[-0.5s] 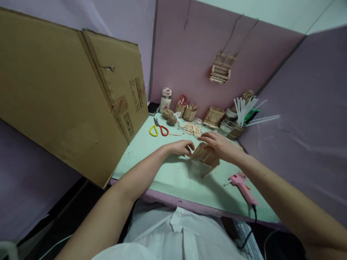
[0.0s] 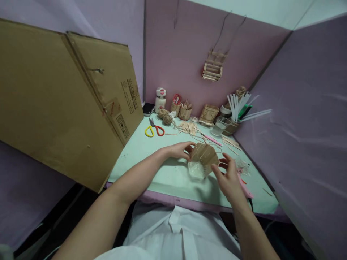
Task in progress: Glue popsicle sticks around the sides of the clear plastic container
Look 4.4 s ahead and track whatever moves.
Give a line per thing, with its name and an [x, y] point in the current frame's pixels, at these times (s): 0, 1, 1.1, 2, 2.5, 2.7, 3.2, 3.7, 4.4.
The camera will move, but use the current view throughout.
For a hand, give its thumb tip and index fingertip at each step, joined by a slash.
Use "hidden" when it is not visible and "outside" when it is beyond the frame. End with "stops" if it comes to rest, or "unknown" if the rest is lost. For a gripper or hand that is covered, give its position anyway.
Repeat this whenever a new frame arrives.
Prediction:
clear plastic container lined with popsicle sticks: [202, 161] [200, 155] [200, 156] [200, 155] [202, 157] [206, 157] [205, 159] [203, 157] [198, 154]
left hand: [190, 162]/[198, 148] [196, 164]/[203, 145] [196, 164]/[203, 145] [196, 164]/[203, 145] [192, 170]/[201, 147] [192, 170]/[200, 148] [194, 173]/[200, 145] [193, 171]/[200, 147] [188, 156]/[190, 149]
right hand: [213, 161]/[222, 152] [199, 157]/[200, 155] [200, 156]/[200, 156] [200, 156]/[200, 157] [205, 162]/[214, 150] [207, 166]/[224, 148] [202, 171]/[221, 151] [200, 170]/[219, 151] [206, 172]/[219, 152]

